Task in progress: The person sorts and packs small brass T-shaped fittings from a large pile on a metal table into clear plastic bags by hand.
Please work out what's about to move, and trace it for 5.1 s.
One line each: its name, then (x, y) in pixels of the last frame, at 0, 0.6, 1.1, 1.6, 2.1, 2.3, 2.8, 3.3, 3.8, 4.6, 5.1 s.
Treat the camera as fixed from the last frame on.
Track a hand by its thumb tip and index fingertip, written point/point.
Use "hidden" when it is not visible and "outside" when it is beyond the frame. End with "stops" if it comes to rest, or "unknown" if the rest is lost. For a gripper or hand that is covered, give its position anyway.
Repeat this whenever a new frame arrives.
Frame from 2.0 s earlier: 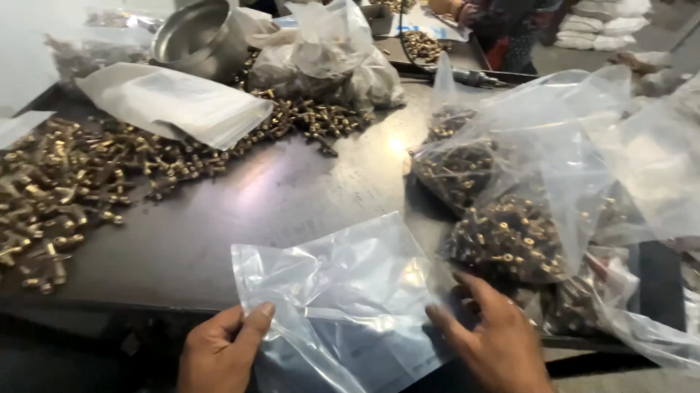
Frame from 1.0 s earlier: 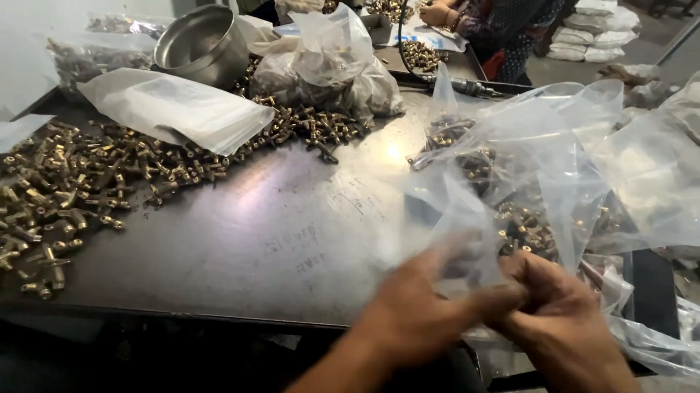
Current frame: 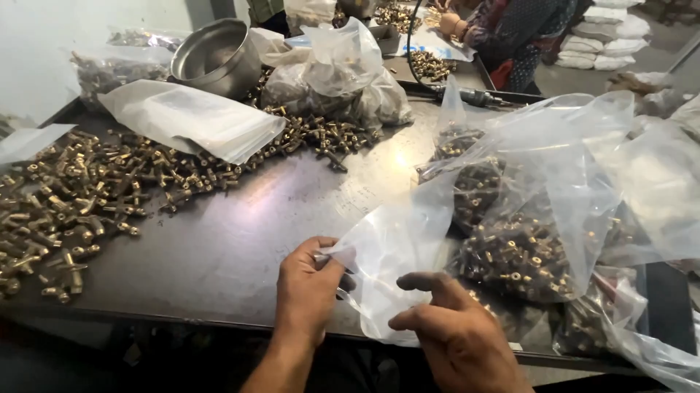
clear plastic bag: (394, 260) (491, 265) (437, 238) (442, 244) (456, 240) (455, 246) (459, 245) (446, 239) (424, 232) (446, 240) (454, 240)
handful of brass fittings: hidden hidden hidden (160, 232) (257, 281) (258, 280) (275, 280) (322, 279) (317, 266) (368, 253) (381, 260)
left hand: (354, 251)/(356, 252) (414, 236)/(417, 222) (251, 227)/(218, 198) (191, 250)/(177, 215) (219, 288)/(209, 266) (214, 277)/(193, 263) (255, 296)/(249, 273) (330, 299)/(330, 261) (335, 279)/(343, 251) (359, 259)/(341, 238) (370, 265)/(369, 239)
right hand: (423, 326)/(402, 319) (467, 313)/(439, 291) (447, 297)/(439, 268) (443, 290)/(441, 269) (448, 288)/(450, 276) (451, 289)/(448, 274) (457, 285)/(451, 274) (440, 289)/(430, 266) (393, 279)/(376, 220) (385, 286)/(399, 232) (384, 286)/(403, 231)

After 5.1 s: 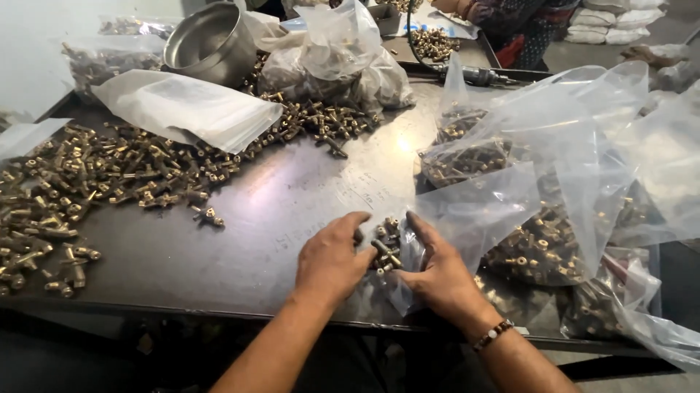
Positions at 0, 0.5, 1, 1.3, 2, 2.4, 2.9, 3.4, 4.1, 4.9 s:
clear plastic bag: (459, 224) (456, 227) (440, 220) (442, 143) (410, 232) (415, 235) (413, 236) (415, 235) (413, 216) (403, 219)
handful of brass fittings: (384, 246) (384, 245) (411, 225) hidden hidden hidden hidden hidden hidden hidden
handful of brass fittings: hidden hidden hidden hidden (198, 193) (263, 252) (263, 255) (301, 233) (318, 240) (306, 249)
left hand: (372, 251)/(371, 225) (367, 251)/(358, 238) (380, 189)/(364, 191) (358, 122)/(353, 135) (227, 206)/(210, 180) (226, 219)/(219, 196) (237, 255)/(231, 226) (322, 275)/(303, 195) (336, 252)/(323, 235) (313, 253)/(306, 233)
right hand: (388, 272)/(407, 215) (397, 272)/(409, 215) (462, 224)/(462, 163) (506, 137)/(513, 45) (413, 274)/(410, 233) (419, 272)/(424, 236) (419, 269)/(425, 235) (420, 272)/(427, 235) (412, 234)/(422, 179) (414, 237)/(427, 163)

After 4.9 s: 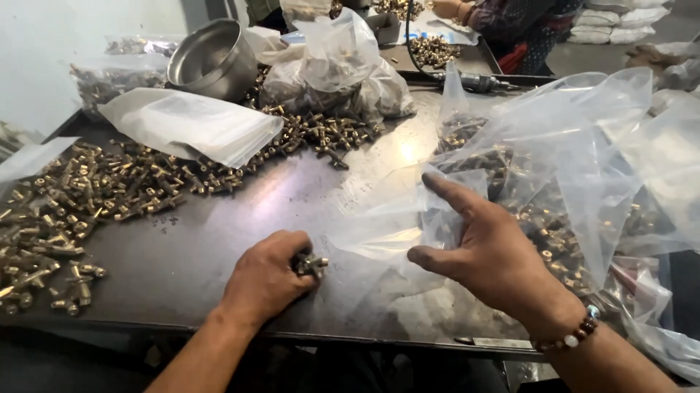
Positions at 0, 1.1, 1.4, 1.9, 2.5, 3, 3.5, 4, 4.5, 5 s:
clear plastic bag: (405, 235) (418, 247) (416, 250) (419, 245) (421, 249) (422, 248) (423, 251) (409, 236) (424, 233) (436, 229)
handful of brass fittings: hidden (40, 283) (55, 264) (275, 281) (308, 283) (316, 281) (340, 286) (340, 285) (373, 201) (419, 255)
left hand: (314, 268)/(306, 248) (221, 234)/(200, 195) (109, 268)/(64, 245) (214, 251)/(206, 228) (296, 300)/(290, 272) (287, 265)/(283, 243) (354, 313)/(356, 255) (343, 304)/(349, 277) (407, 212)/(395, 177) (410, 252)/(424, 224)
right hand: (416, 253)/(428, 176) (424, 287)/(432, 231) (427, 283)/(435, 233) (429, 280)/(444, 234) (430, 279)/(442, 234) (433, 278)/(446, 234) (434, 276)/(449, 231) (436, 260)/(435, 189) (423, 261)/(427, 185) (449, 261)/(448, 182)

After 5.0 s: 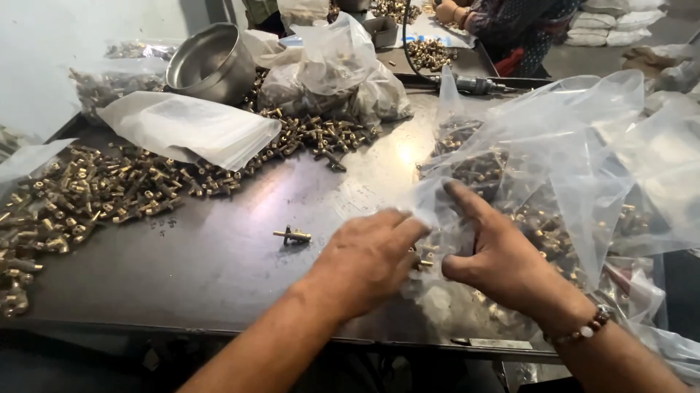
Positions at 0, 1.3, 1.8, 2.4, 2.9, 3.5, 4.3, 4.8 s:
clear plastic bag: (435, 235) hidden (413, 257) (416, 251) (414, 247) (390, 231) (396, 240) (401, 239)
handful of brass fittings: hidden (355, 135) (325, 227) (289, 288) (286, 302) (299, 292) (304, 254) (326, 248)
handful of brass fittings: hidden hidden hidden (272, 213) (277, 220) (256, 217) stops
left hand: (409, 257)/(423, 229) (369, 149)/(363, 132) (346, 227)/(344, 205) (274, 308)/(265, 284) (309, 237)/(307, 227) (313, 320)/(307, 271) (296, 209)/(319, 223) (351, 277)/(339, 229)

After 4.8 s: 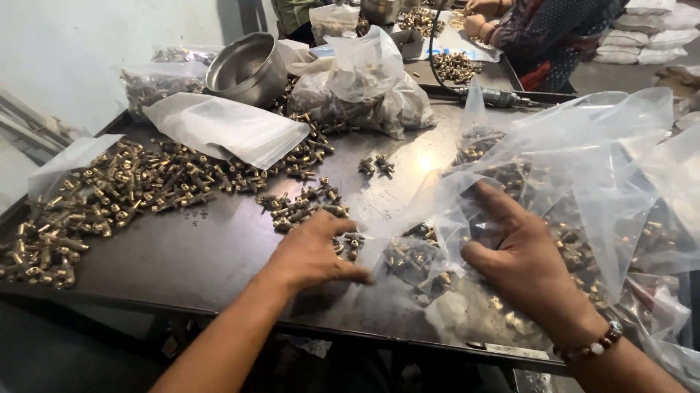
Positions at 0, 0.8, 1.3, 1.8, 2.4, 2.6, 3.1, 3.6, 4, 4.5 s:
clear plastic bag: (421, 240) (429, 238) (436, 229) (414, 230) (412, 232) (413, 231) (414, 233) (413, 233) (412, 236) (421, 233)
handful of brass fittings: (347, 247) (390, 205) hidden hidden hidden hidden hidden hidden hidden hidden
handful of brass fittings: (287, 211) (287, 211) (287, 211) (291, 219) (318, 265) (317, 266) (322, 265) (327, 265) (330, 284) (336, 256)
left hand: (371, 274)/(360, 229) (414, 206)/(405, 186) (413, 185)/(424, 174) (299, 249)/(295, 199) (300, 300)/(304, 241) (302, 299)/(304, 255) (304, 257)/(294, 229) (341, 246)/(328, 227) (341, 316)/(341, 248) (338, 279)/(337, 240)
right hand: (465, 244)/(473, 185) (455, 256)/(456, 178) (467, 203)/(468, 133) (446, 217)/(410, 175) (457, 222)/(439, 167) (462, 227)/(445, 169) (468, 235)/(448, 176) (467, 236)/(452, 176) (463, 238)/(443, 181) (452, 233)/(435, 174)

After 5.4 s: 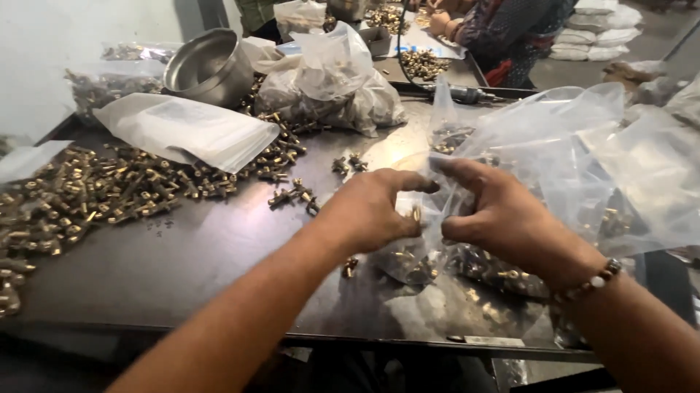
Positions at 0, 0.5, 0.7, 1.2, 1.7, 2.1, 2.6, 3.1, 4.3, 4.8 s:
clear plastic bag: (410, 235) (403, 220) (397, 219) (401, 225) (396, 228) (399, 225) (407, 231) (402, 229) (370, 226) (380, 233)
handful of brass fittings: (294, 196) (304, 195) (314, 208) (340, 258) (357, 271) (345, 271) (364, 188) (378, 188) hidden hidden
small cluster of brass fittings: (350, 165) (350, 165) (350, 165) (350, 165) (350, 165) (350, 165) (350, 165) hidden (309, 200) (301, 263)
left hand: (416, 216)/(421, 184) (284, 189)/(293, 170) (297, 190)/(310, 178) (320, 233)/(337, 209) (376, 291)/(353, 242) (352, 291)/(342, 261) (382, 208)/(374, 192) (391, 195)/(392, 174) (307, 212)/(308, 193) (302, 277)/(294, 246)
right hand: (442, 228)/(436, 160) (446, 218)/(437, 165) (446, 217)/(433, 167) (445, 222)/(433, 168) (442, 228)/(437, 166) (434, 234)/(427, 165) (427, 227)/(415, 157) (435, 220)/(429, 152) (350, 182)/(331, 146) (367, 191)/(341, 144)

